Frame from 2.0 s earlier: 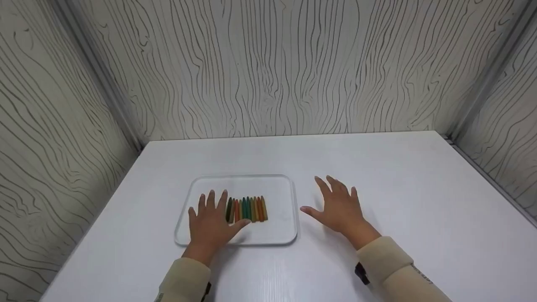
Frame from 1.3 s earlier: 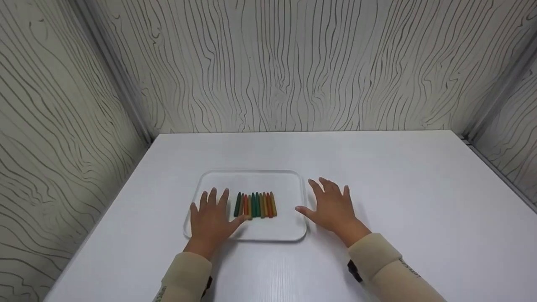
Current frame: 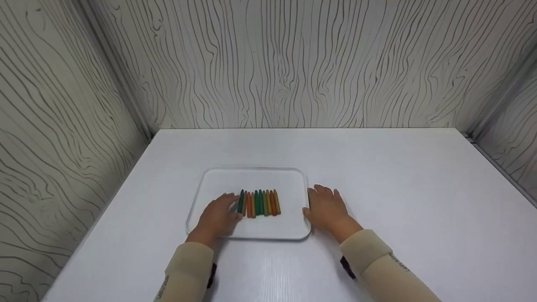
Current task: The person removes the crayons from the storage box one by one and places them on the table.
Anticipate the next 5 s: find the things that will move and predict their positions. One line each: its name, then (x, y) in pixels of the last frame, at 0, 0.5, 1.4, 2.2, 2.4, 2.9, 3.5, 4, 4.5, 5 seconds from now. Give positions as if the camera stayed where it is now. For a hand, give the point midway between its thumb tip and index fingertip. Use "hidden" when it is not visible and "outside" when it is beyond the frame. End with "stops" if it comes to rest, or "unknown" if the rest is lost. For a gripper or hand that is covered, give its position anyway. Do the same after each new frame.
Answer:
white plastic tray: (250, 202) (251, 202) (266, 211) (282, 220) (285, 220) (295, 223) (309, 229) (321, 233) stops
dark green crayon: (241, 201) (241, 202) (252, 207) (265, 211) (264, 212) (264, 212) (252, 212) (246, 219) (248, 228) (250, 229)
left hand: (247, 213) (248, 213) (256, 218) (264, 221) (265, 222) (266, 223) (256, 225) (252, 232) (251, 238) (253, 241)
right hand: (313, 206) (314, 207) (331, 214) (349, 223) (351, 223) (361, 225) (380, 234) (393, 239) (396, 241) unknown

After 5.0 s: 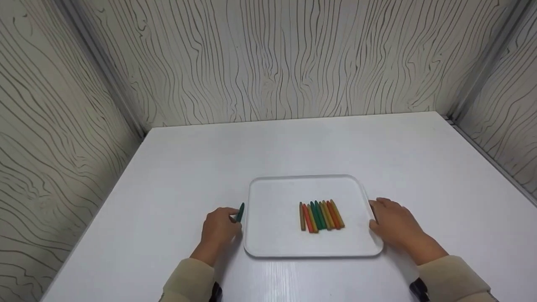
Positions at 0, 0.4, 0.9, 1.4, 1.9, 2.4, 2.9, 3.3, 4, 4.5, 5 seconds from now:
brown crayon: (302, 216) (302, 216) (302, 216) (302, 216) (302, 216) (302, 216) (302, 216) (301, 214) (301, 212) (297, 210) (290, 203)
left hand: (245, 226) (246, 223) (256, 213) (283, 214) (297, 214) (303, 218) (307, 222) (309, 226) (307, 229) (303, 223) (295, 216)

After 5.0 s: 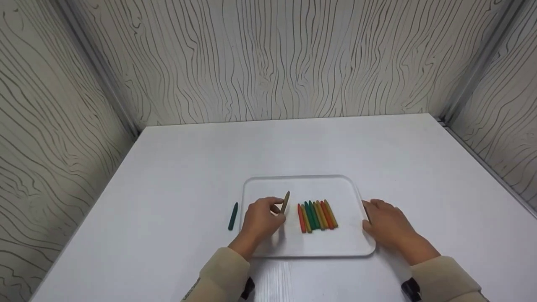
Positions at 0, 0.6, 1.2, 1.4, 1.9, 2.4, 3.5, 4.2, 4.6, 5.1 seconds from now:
brown crayon: (284, 203) (256, 196) (230, 200) (227, 205) (225, 213) (226, 215) stops
left hand: (289, 216) (260, 209) (236, 213) (232, 217) (230, 223) (230, 225) (225, 217) (231, 207) (251, 205) (275, 207)

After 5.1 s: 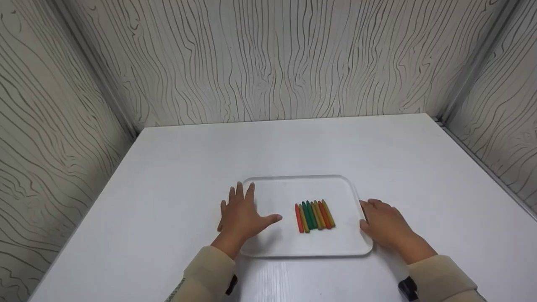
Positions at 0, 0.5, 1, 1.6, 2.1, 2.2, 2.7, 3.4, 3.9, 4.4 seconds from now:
red crayon: (299, 218) (299, 218) (299, 218) (299, 218) (299, 217) (299, 217) (294, 213) (291, 210) (288, 208) (262, 202)
left hand: (273, 207) (292, 215) (303, 225) (308, 229) (306, 227) (306, 227) (298, 224) (295, 223) (293, 220) (267, 214)

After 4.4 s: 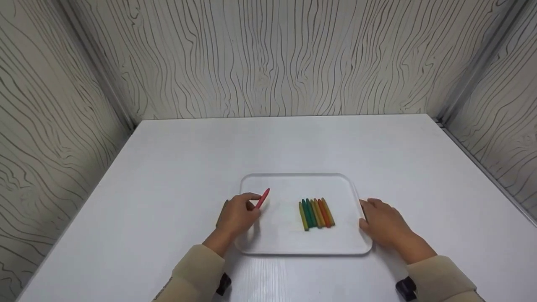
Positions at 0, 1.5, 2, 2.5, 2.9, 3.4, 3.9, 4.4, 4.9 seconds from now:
red crayon: (262, 199) (215, 208) (217, 210) stops
left hand: (266, 212) (219, 220) (220, 221) (219, 222) (216, 214) (221, 210) (243, 207) (267, 206) (290, 211)

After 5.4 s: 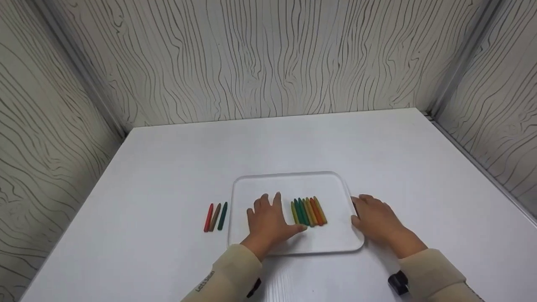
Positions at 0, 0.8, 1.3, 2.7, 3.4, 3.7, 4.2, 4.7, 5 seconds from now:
yellow-green crayon: (294, 214) (294, 214) (291, 212) (285, 202) (249, 200) (233, 203) (209, 206) (202, 212) (202, 215)
left hand: (298, 216) (305, 225) (298, 223) (290, 215) (253, 214) (238, 215) (215, 219) (207, 223) (206, 226)

